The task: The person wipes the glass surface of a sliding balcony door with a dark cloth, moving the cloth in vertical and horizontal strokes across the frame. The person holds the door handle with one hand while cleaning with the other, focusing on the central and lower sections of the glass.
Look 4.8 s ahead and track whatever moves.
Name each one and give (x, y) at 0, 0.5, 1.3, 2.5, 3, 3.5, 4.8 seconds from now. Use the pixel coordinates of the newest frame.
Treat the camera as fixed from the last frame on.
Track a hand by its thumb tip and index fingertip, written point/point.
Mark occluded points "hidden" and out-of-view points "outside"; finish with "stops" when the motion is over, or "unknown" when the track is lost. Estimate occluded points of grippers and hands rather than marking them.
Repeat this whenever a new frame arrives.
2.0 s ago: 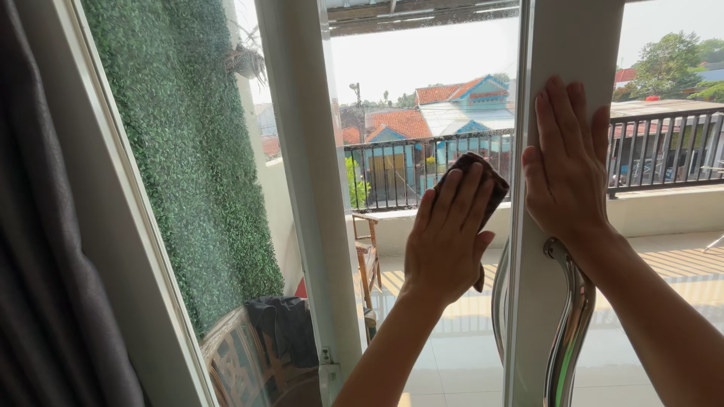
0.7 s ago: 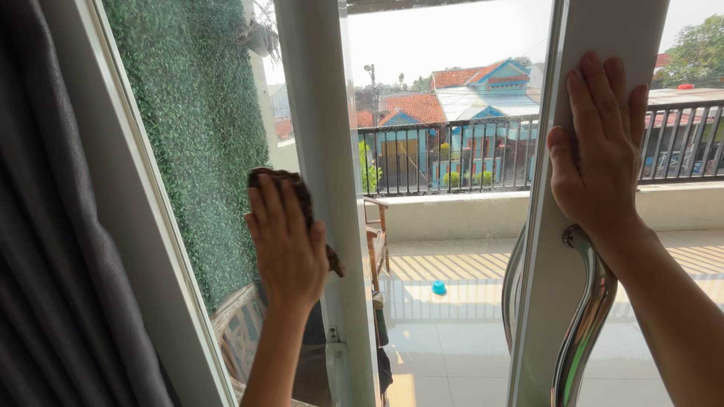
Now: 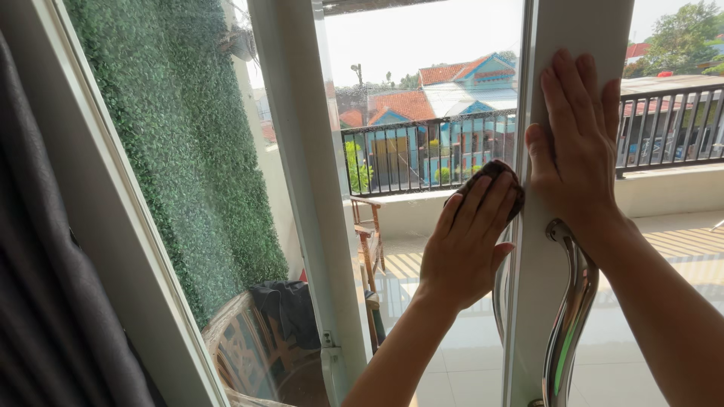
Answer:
dark brown cloth: (489, 200) (208, 250) (407, 305) (243, 220) (368, 80) (328, 211) (277, 140)
left hand: (514, 244)/(512, 190) (239, 258)/(200, 228) (432, 338)/(425, 293) (276, 231)/(243, 192) (406, 97)/(388, 47) (357, 224)/(333, 184) (318, 144)/(275, 105)

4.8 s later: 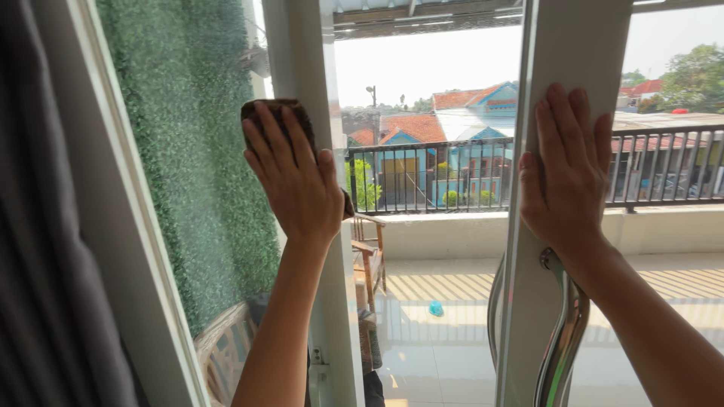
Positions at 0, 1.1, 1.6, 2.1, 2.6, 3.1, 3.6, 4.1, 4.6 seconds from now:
dark brown cloth: (285, 141) (236, 194) (496, 158) (256, 228) (470, 118) (487, 298) (490, 173) (481, 281) (202, 233)
left hand: (323, 148)/(286, 109) (271, 197)/(232, 165) (542, 205)/(522, 143) (289, 237)/(252, 200) (510, 156)/(498, 96) (491, 325)/(513, 281) (495, 213)/(518, 163) (486, 308)/(500, 266) (238, 237)/(204, 202)
right hand: (530, 157)/(542, 105) (542, 157)/(553, 106) (550, 155)/(563, 105) (554, 165)/(568, 113) (553, 163)/(567, 109) (565, 164)/(563, 112) (560, 162)/(562, 110) (565, 158)/(566, 103) (566, 166)/(561, 110)

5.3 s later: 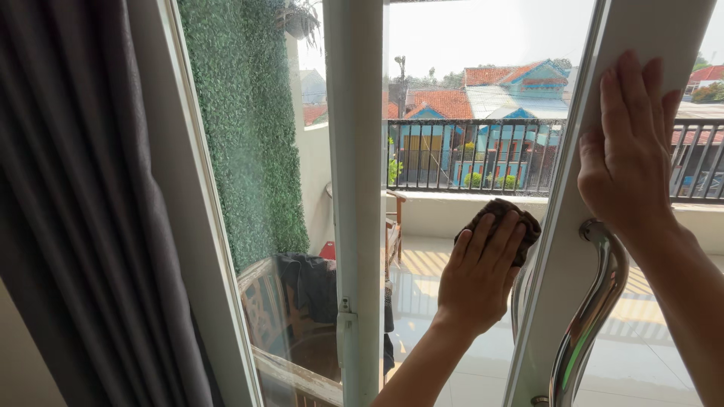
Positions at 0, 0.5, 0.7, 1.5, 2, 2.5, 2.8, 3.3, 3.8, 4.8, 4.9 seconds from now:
dark brown cloth: (498, 234) (501, 232) (504, 240) (321, 201) (313, 143) (439, 103) (282, 88) (443, 217) (293, 194) (288, 211) (297, 225)
left hand: (515, 267)/(519, 226) (513, 271)/(512, 225) (463, 267)/(477, 255) (230, 204)/(224, 165) (237, 201)/(233, 163) (239, 203)/(234, 165) (239, 204)/(234, 166) (231, 206)/(230, 168) (242, 203)/(234, 165) stops
right hand: (590, 126)/(609, 69) (497, 269)/(517, 222) (488, 254)/(513, 213) (299, 215)/(296, 180) (292, 148)/(304, 105) (414, 85)/(459, 44) (254, 89)/(253, 38) (427, 210)/(454, 175) (269, 192)/(282, 155) (264, 216)/(278, 182) (274, 232)/(283, 199)

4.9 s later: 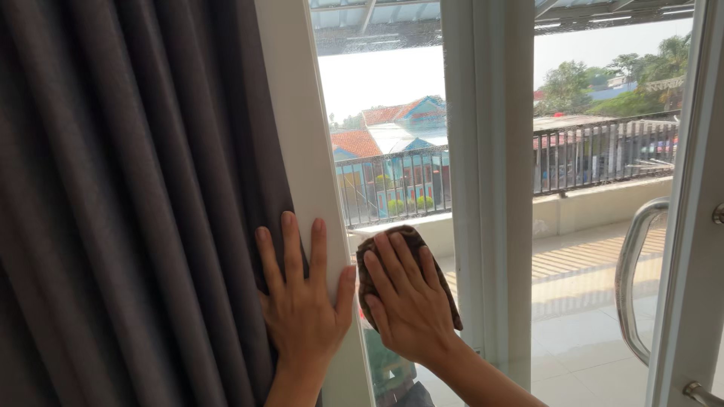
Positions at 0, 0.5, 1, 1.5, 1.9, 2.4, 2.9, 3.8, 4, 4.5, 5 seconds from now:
dark brown cloth: (404, 277) (581, 227) (514, 263) (572, 223) (399, 259) (488, 271) (603, 254) (459, 250) (435, 272) (501, 285) (597, 243)
left hand: (350, 269)/(319, 225) (359, 273)/(311, 226) (355, 273)/(309, 226) (354, 272)/(315, 228) (345, 270)/(313, 228) (351, 279)/(311, 239) (360, 286)/(322, 247) (364, 287)/(328, 248) (368, 286)/(333, 249) (366, 310)/(321, 275) (351, 332)/(309, 301)
right hand: (374, 296)/(375, 252) (566, 219)/(603, 185) (489, 265)/(496, 231) (560, 207)/(596, 174) (364, 269)/(374, 224) (464, 274)/(483, 231) (594, 240)/(633, 211) (438, 245)/(470, 208) (407, 271)/(428, 227) (474, 296)/(484, 250) (578, 239)/(604, 209)

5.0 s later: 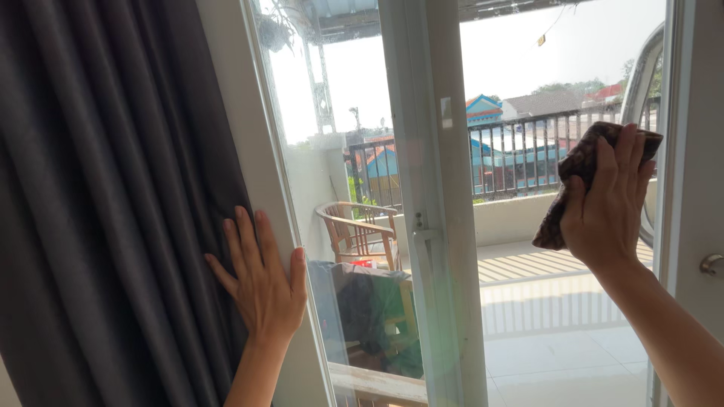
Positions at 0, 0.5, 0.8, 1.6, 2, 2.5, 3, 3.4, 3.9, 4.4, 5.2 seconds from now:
dark brown cloth: (596, 183) (478, 189) (386, 243) (476, 168) (337, 190) (460, 234) (593, 184) (390, 162) (379, 254) (609, 228) (321, 215)
left hand: (299, 252)/(259, 215) (297, 247)/(262, 213) (295, 248)/(256, 215) (294, 246)/(264, 209) (292, 247)/(264, 209) (283, 250)/(254, 213) (286, 250)/(254, 212) (289, 247)/(258, 210) (286, 253)/(257, 215) stops
right hand: (574, 181)/(606, 141) (448, 187)/(474, 145) (360, 256)/(348, 223) (449, 170)/(475, 127) (306, 204)/(302, 158) (432, 247)/(433, 207) (563, 178)/(600, 137) (357, 170)/(368, 119) (354, 270)/(345, 232) (580, 228)/(611, 186) (293, 232)/(289, 187)

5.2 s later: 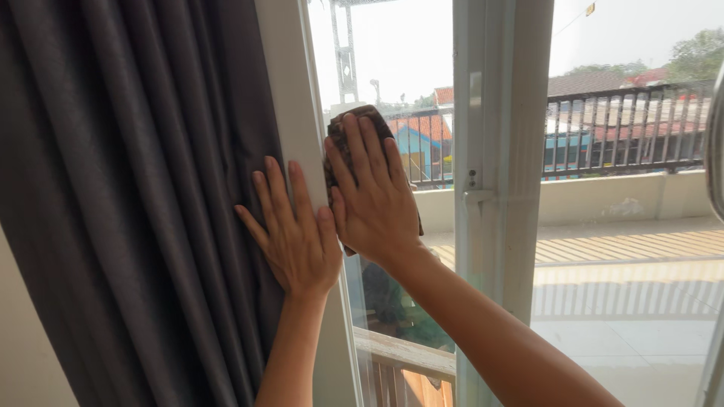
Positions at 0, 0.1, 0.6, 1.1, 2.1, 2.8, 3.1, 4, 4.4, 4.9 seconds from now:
dark brown cloth: (366, 173) (369, 192) (555, 227) (650, 189) (491, 250) (547, 185) (401, 196) (645, 260) (613, 218) (371, 225)
left hand: (321, 209)/(292, 165) (321, 210)/(292, 166) (310, 211)/(280, 166) (317, 209)/(285, 167) (314, 213)/(280, 169) (317, 212)/(285, 170) (319, 209)/(287, 167) (310, 215)/(277, 172) (314, 216)/(283, 175) (316, 215)/(286, 173)
right hand: (334, 190)/(333, 138) (338, 210)/(330, 161) (527, 239)/(536, 196) (614, 180)/(671, 140) (465, 267)/(464, 225) (514, 184)/(552, 137) (365, 211)/(375, 161) (611, 265)/(632, 219) (578, 213)/(625, 171) (337, 242)/(337, 194)

